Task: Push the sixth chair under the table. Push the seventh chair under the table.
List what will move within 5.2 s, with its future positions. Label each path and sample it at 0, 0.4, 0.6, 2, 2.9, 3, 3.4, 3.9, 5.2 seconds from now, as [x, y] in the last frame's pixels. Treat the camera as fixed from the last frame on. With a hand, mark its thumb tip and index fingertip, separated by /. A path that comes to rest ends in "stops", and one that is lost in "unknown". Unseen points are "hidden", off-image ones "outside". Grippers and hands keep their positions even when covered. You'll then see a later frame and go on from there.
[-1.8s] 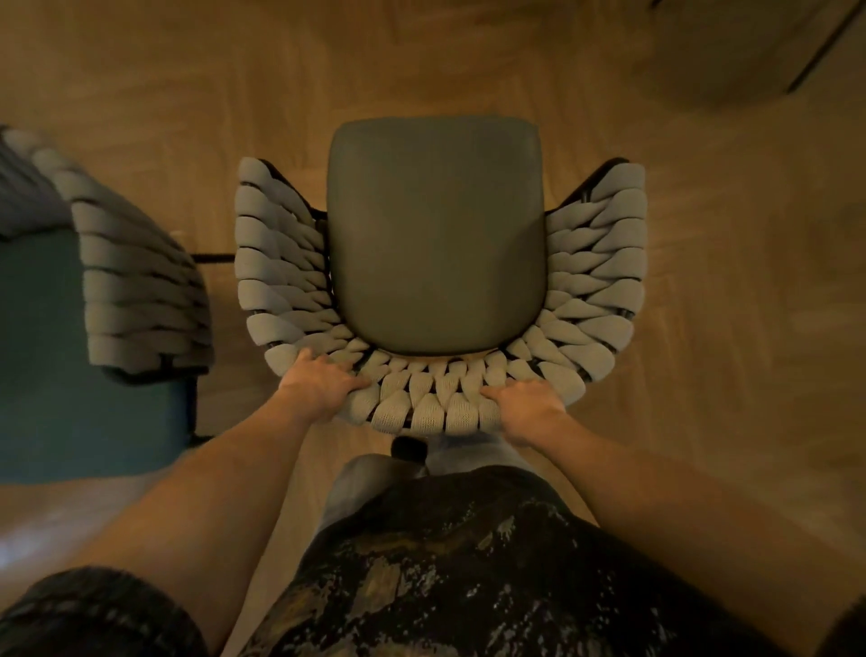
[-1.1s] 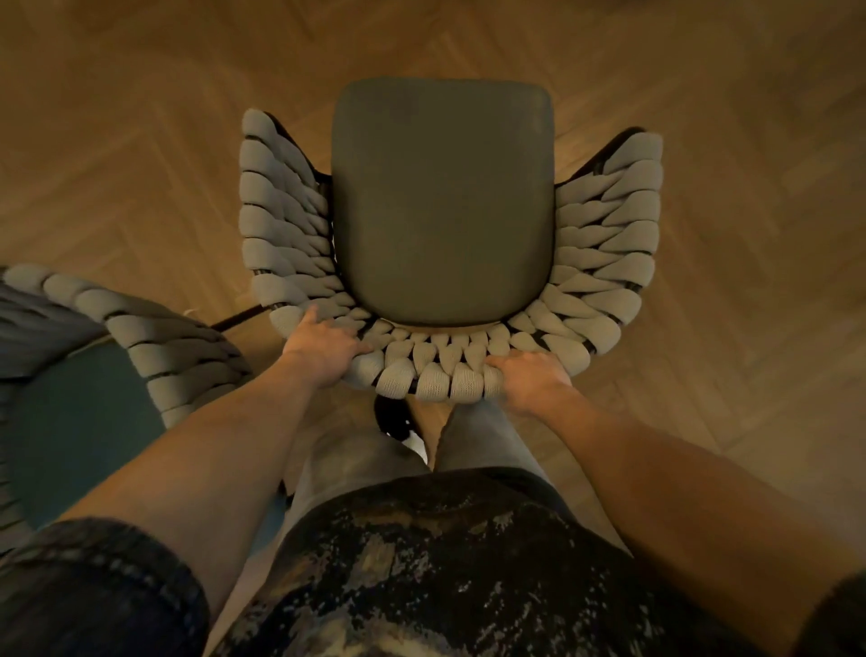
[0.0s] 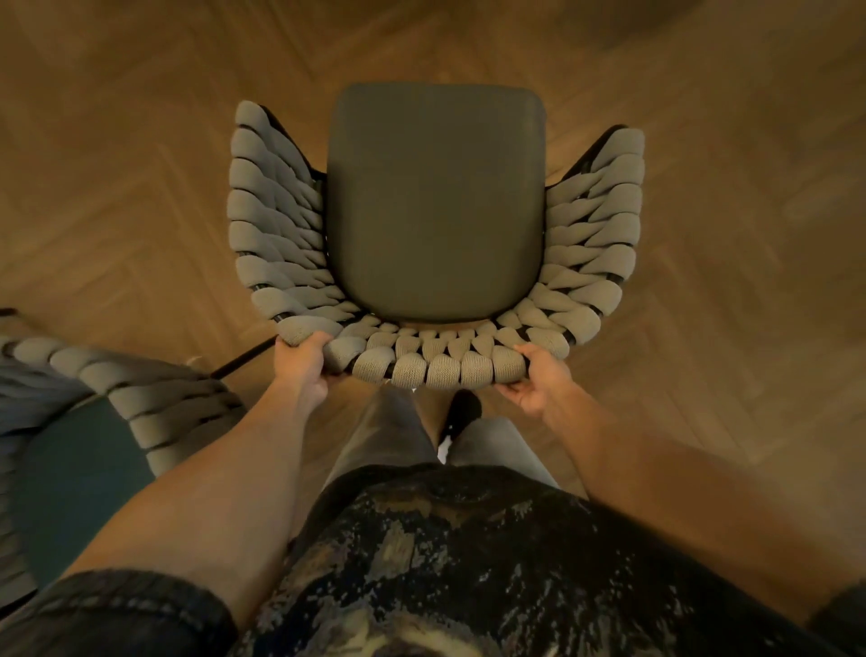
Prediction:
olive-seat woven chair: [436, 230] [422, 146] [419, 103] outside outside outside outside outside hidden
left hand: [332, 335]/[309, 326] [303, 206]/[285, 199] [298, 145]/[278, 141] outside outside outside outside [290, 76]/[293, 87] [86, 354]/[90, 354]
right hand: [509, 351]/[517, 351] [480, 237]/[486, 248] [471, 181]/[477, 194] outside outside outside outside outside [49, 283]/[56, 287]

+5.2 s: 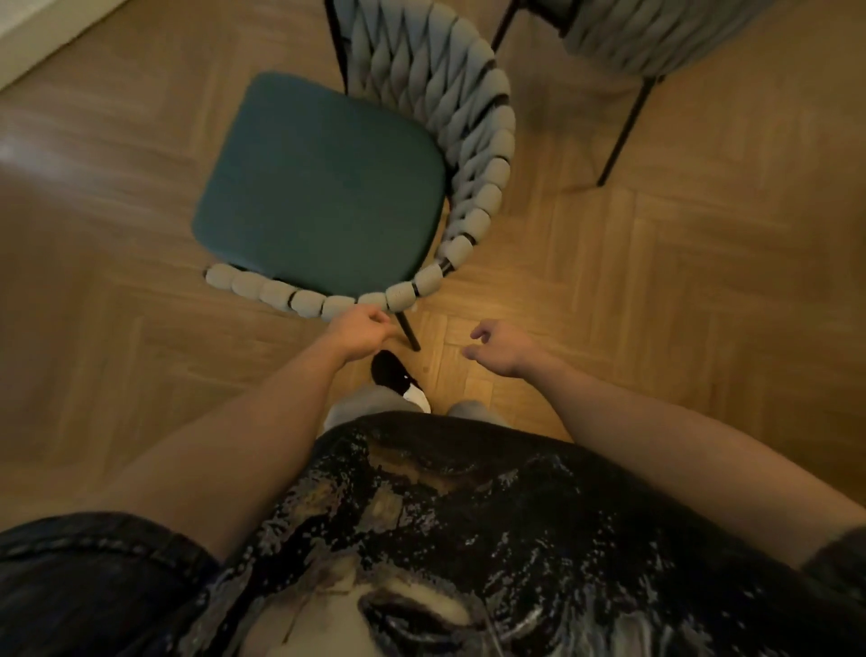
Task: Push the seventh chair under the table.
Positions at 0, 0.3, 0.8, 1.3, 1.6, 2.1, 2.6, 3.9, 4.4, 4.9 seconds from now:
teal-seat woven chair: [352, 183] [352, 183] [348, 211] [340, 220] [341, 223] [353, 202] [409, 187] [537, 270] [539, 320] [517, 352]
left hand: [391, 327]/[393, 326] [372, 277]/[377, 280] [413, 254]/[407, 259] [467, 282]/[436, 262] [451, 280]/[435, 257] [389, 291]/[393, 262] [337, 252]/[367, 245] [419, 148]/[445, 187] [476, 141]/[481, 181] [527, 141]/[518, 179]
right hand: [461, 347]/[470, 336] [437, 282]/[439, 279] [456, 232]/[448, 223] [530, 181]/[476, 181] [510, 159]/[475, 175] [497, 208]/[468, 208] [479, 264]/[462, 247] [429, 285]/[451, 275] [415, 255]/[444, 261] [411, 206]/[434, 226]

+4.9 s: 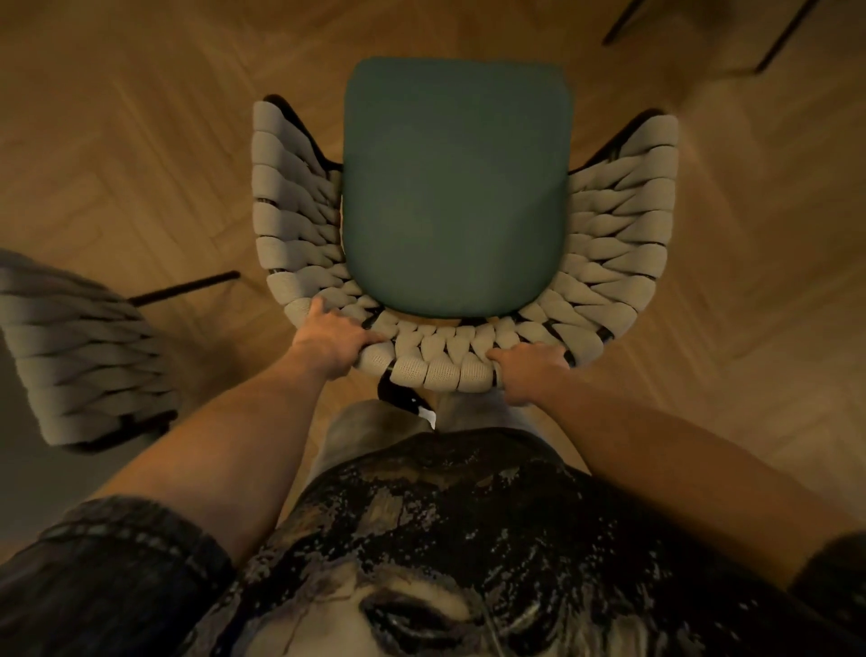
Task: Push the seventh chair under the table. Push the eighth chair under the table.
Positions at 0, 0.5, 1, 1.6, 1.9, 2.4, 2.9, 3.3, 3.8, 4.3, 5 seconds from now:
teal-seat woven chair: [455, 217] [456, 218] [459, 192] [482, 72] [492, 2] outside outside outside outside outside outside
left hand: [354, 351]/[387, 330] [347, 350]/[306, 337] [366, 302]/[342, 293] [388, 140]/[366, 138] [396, 43]/[378, 40] outside outside outside outside outside outside
right hand: [509, 392]/[493, 360] [557, 358]/[580, 357] [542, 312]/[545, 319] [566, 154]/[570, 175] [573, 62]/[576, 80] outside outside outside outside outside outside

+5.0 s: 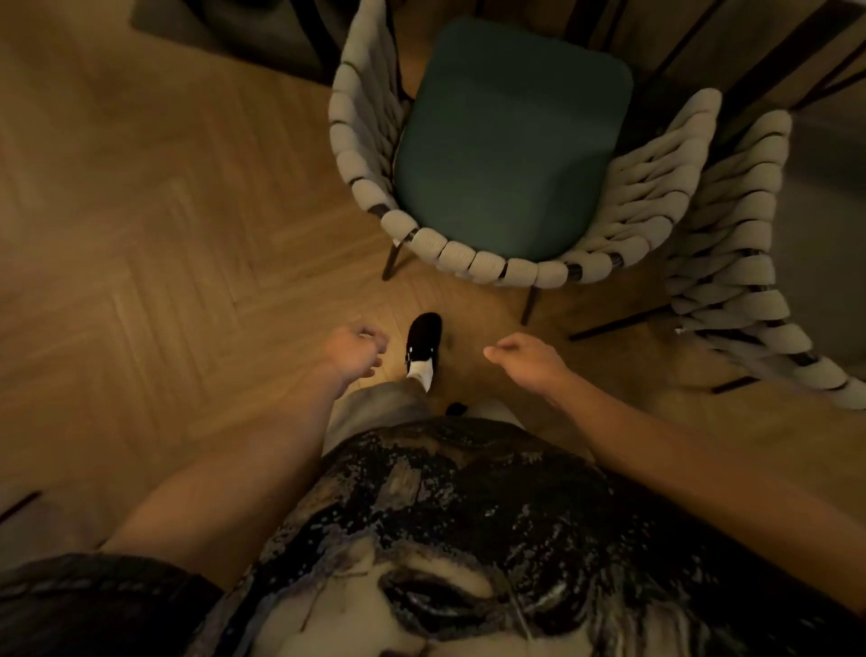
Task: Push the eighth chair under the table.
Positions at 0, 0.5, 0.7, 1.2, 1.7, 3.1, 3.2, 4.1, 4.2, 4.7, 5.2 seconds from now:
olive-seat woven chair: [13, 637] [13, 637] [13, 637] [13, 637] [13, 637] outside outside outside outside outside outside
left hand: [384, 340]/[387, 341] [287, 462]/[291, 465] [228, 514]/[232, 517] [103, 621]/[117, 615] outside outside outside outside outside outside outside
right hand: [485, 346]/[495, 346] [387, 427]/[399, 407] [312, 452]/[326, 430] [123, 544]/[150, 503] outside outside outside outside outside outside outside

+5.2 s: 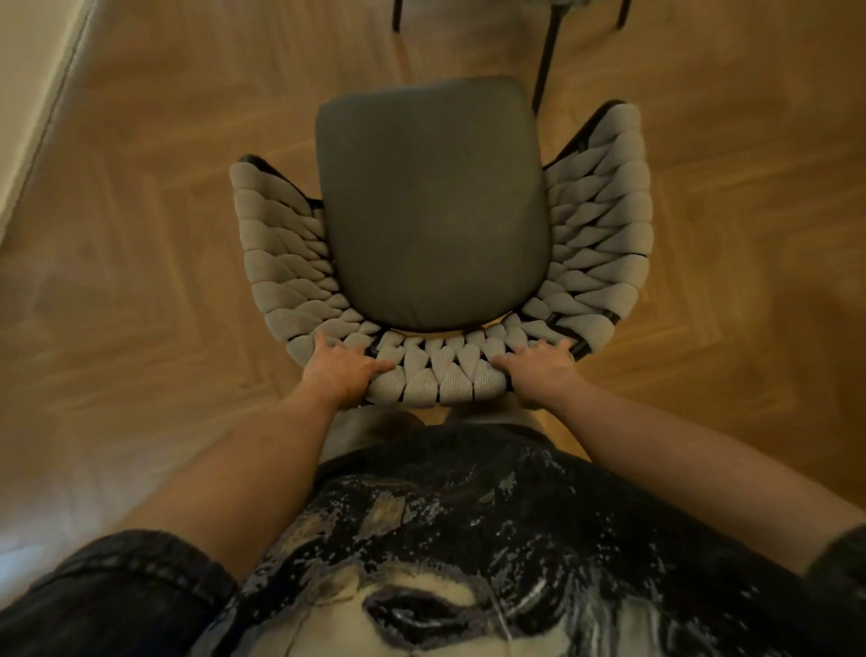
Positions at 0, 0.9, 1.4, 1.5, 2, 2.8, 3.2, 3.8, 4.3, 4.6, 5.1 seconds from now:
olive-seat woven chair: [437, 233] [539, 256] [572, 300] [576, 306] [579, 331] [591, 342] [638, 376] [767, 452] [864, 527] outside outside
left hand: [362, 383]/[393, 355] [369, 269]/[416, 280] [442, 222]/[458, 244] [457, 210]/[468, 238] [516, 180]/[525, 218] [533, 208]/[547, 191] [593, 248]/[598, 226] [766, 341]/[759, 319] outside outside outside
right hand: [517, 381]/[500, 362] [463, 402]/[468, 376] [425, 374]/[455, 351] [422, 359]/[452, 344] [422, 314]/[450, 312] [459, 372]/[458, 374] [525, 415]/[518, 415] [686, 505]/[682, 505] [823, 603]/[807, 596] outside outside

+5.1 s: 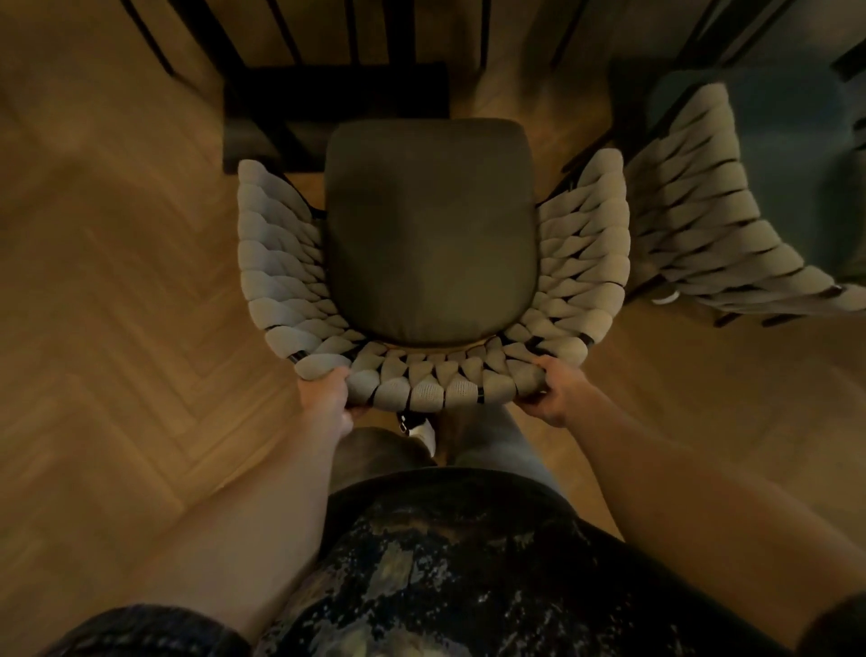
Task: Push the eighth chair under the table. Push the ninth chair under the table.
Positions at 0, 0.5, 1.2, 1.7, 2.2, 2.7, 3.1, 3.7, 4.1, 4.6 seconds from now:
olive-seat woven chair: [432, 257] [436, 213] [438, 208] [443, 211] [445, 209] [445, 195] [445, 195] hidden hidden hidden
left hand: [350, 370]/[329, 371] [361, 309]/[346, 314] [367, 309]/[348, 312] [367, 306]/[353, 310] [359, 316]/[358, 320] [342, 437]/[343, 437] [259, 581]/[258, 579] outside outside outside
right hand: [525, 358]/[528, 367] [534, 291]/[538, 299] [539, 289]/[542, 296] [540, 296]/[544, 304] [546, 307]/[544, 316] [471, 366]/[476, 368] [349, 442]/[356, 445] [129, 629]/[141, 620] outside outside

